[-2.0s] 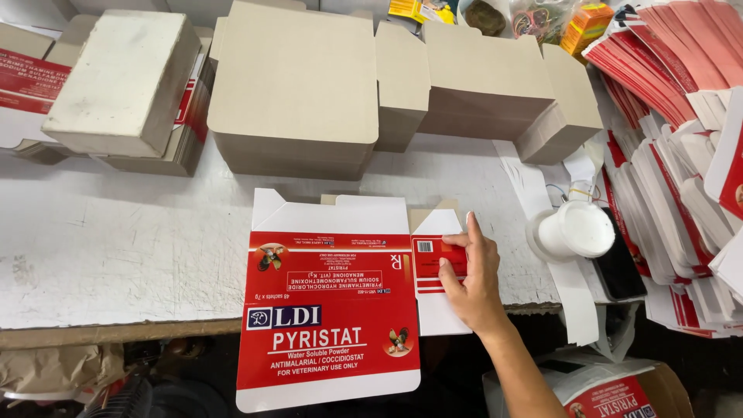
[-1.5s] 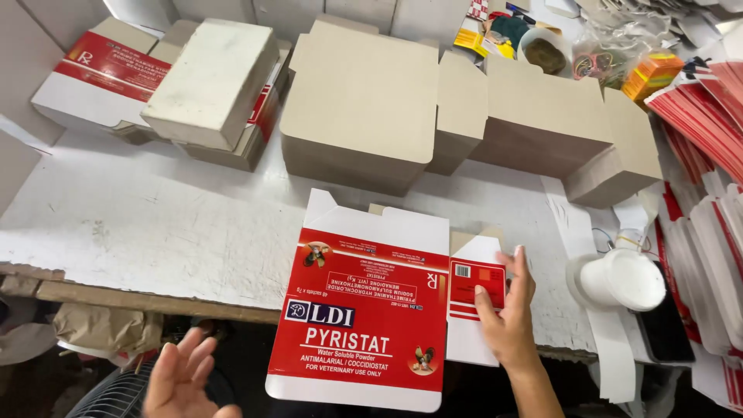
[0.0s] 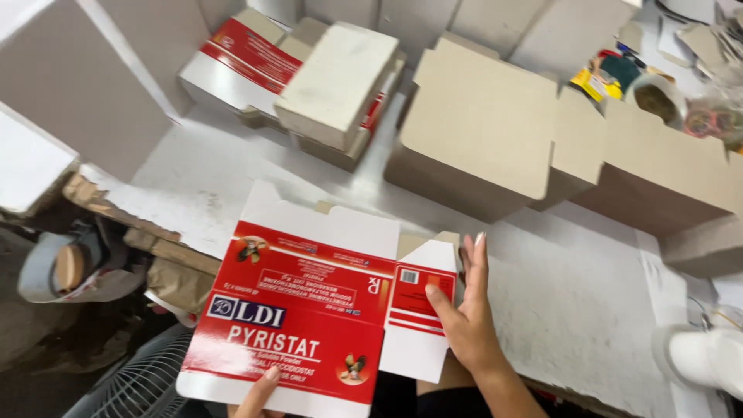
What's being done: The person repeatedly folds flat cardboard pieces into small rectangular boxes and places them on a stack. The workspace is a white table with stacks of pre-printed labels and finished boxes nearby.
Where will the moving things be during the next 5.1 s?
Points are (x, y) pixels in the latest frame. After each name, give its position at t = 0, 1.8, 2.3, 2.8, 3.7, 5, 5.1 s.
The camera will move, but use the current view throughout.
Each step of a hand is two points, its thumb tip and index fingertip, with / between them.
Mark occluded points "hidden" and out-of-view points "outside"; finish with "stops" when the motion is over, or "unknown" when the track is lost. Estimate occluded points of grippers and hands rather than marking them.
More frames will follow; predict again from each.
stack of folded red Pyristat cartons: (311, 308) hidden (290, 290) (252, 58) (283, 78) (267, 65) (267, 65)
white rectangular block: (339, 84) (339, 84) (339, 84) (339, 84) (504, 164) (355, 78) (355, 78)
right hand: (432, 282)/(483, 234) (464, 241)/(529, 162) (396, 257)/(439, 204) (395, 69)/(448, 46) (471, 164)/(536, 87) (515, 96)/(518, 50) (577, 150)/(572, 94)

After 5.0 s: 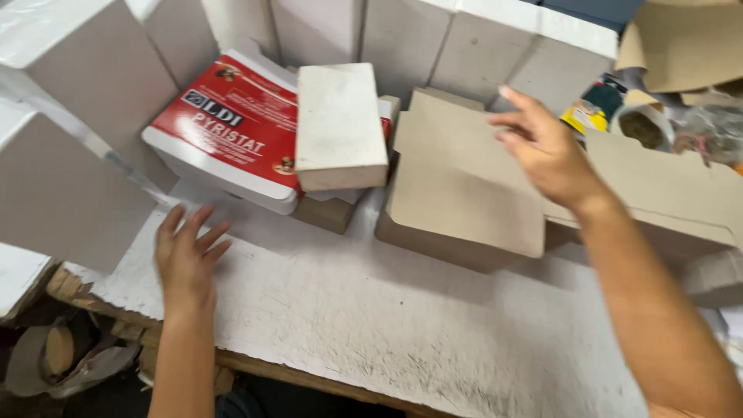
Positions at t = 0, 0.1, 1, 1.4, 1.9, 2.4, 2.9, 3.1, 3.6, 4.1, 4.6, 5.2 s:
red Pyristat carton blank with brown back: (557, 180) (557, 180) (572, 324) outside outside outside outside outside outside outside outside (489, 404)
left hand: (193, 216)/(184, 208) (191, 265)/(178, 250) (374, 410)/(385, 361) outside outside outside outside outside outside outside outside outside
right hand: (509, 140)/(505, 91) (581, 184)/(567, 127) outside outside/(616, 390) outside/(657, 409) outside outside outside outside/(595, 401) outside/(586, 401) outside outside/(716, 409)

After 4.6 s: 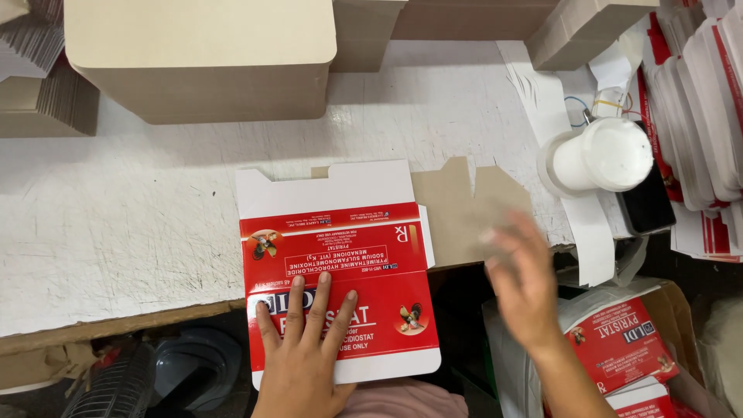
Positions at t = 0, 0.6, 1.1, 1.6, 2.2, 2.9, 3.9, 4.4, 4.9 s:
red Pyristat carton blank with brown back: (358, 267) (339, 253) (335, 253) (334, 257) (335, 257) (337, 260) (438, 280) stops
red Pyristat carton blank with brown back: (296, 21) (296, 21) (296, 21) (296, 21) (296, 21) (296, 21) (296, 21) outside outside
left hand: (354, 380)/(356, 285) (331, 350)/(337, 288) (321, 338)/(334, 289) (340, 321)/(299, 263) (309, 292)/(276, 239) (307, 286)/(275, 238) (414, 266)/(411, 224) (409, 264)/(406, 222) (415, 266)/(413, 225)
right hand: (493, 266)/(484, 241) (510, 218)/(537, 169) (509, 236)/(571, 169) (424, 230)/(436, 184) (428, 231)/(439, 184) (423, 232)/(439, 182) (445, 133)/(463, 50) outside outside

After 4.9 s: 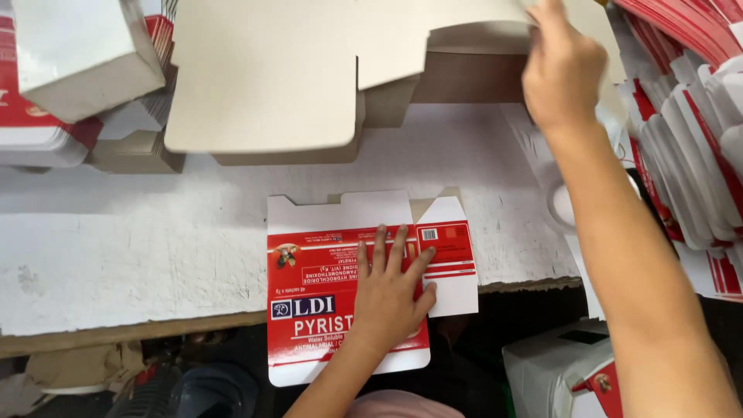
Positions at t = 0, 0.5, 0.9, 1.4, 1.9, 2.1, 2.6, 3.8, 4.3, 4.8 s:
red Pyristat carton blank with brown back: (389, 46) (295, 298) (299, 273) (369, 282) (364, 283) stops
left hand: (432, 285)/(429, 247) (430, 286)/(426, 266) (305, 310)/(294, 298) (329, 305)/(314, 256) (339, 306)/(313, 256) stops
right hand: (538, 33)/(537, 1) (443, 263)/(457, 212) (453, 250)/(475, 208) (456, 250)/(487, 204) (458, 251)/(484, 205) (452, 255)/(442, 225) (446, 250)/(424, 233) (519, 230)/(533, 198) (445, 263)/(456, 219) (442, 263)/(456, 217)

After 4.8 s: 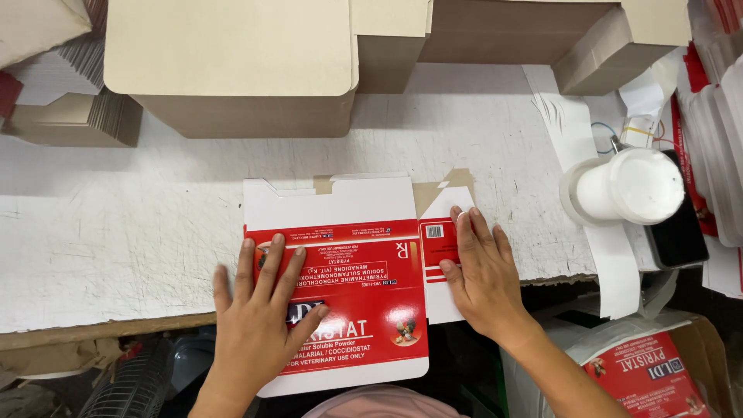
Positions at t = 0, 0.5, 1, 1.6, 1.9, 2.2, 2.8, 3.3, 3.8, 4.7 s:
red Pyristat carton blank with brown back: (354, 281) (352, 283) (458, 302) stops
red Pyristat carton blank with brown back: (360, 19) (360, 19) (360, 19) (360, 19) (360, 19) (360, 19) (361, 2) (287, 261) (264, 256) (357, 281)
left hand: (326, 308)/(298, 251) (421, 267)/(414, 224) (367, 325)/(359, 283) (316, 310)/(275, 265) (434, 291)/(431, 248) (435, 293)/(429, 249) (431, 288)/(426, 244) (248, 320)/(247, 290) outside/(262, 406) (323, 296)/(291, 249)
right hand: (444, 261)/(463, 211) (437, 263)/(459, 213) (438, 263)/(459, 213) (438, 263)/(459, 212) (446, 246)/(470, 190) (491, 51)/outside (536, 51)/outside (420, 299)/(418, 269) (487, 250)/(481, 203) (631, 216)/(689, 178)

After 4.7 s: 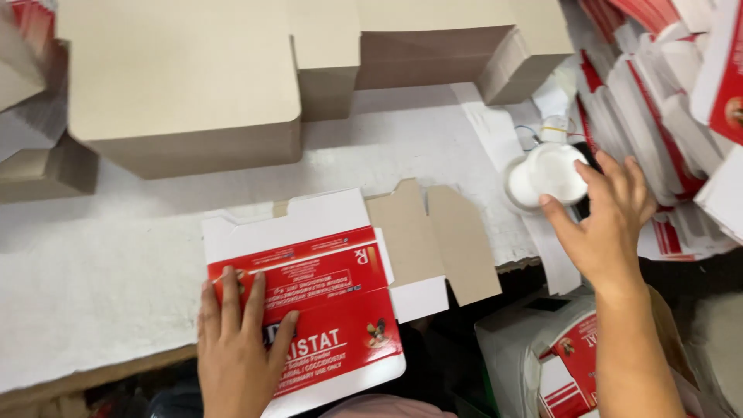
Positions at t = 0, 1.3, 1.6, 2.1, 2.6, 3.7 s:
left hand: (292, 316)/(257, 276) (338, 411)/(303, 320) (337, 413)/(305, 322) (340, 412)/(307, 323) (340, 413)/(308, 321) (335, 402)/(306, 321)
right hand: (549, 201)/(584, 163) (517, 240)/(493, 217) (404, 254)/(390, 238) (402, 246)/(387, 235) (424, 285)/(403, 271) (449, 278)/(454, 225)

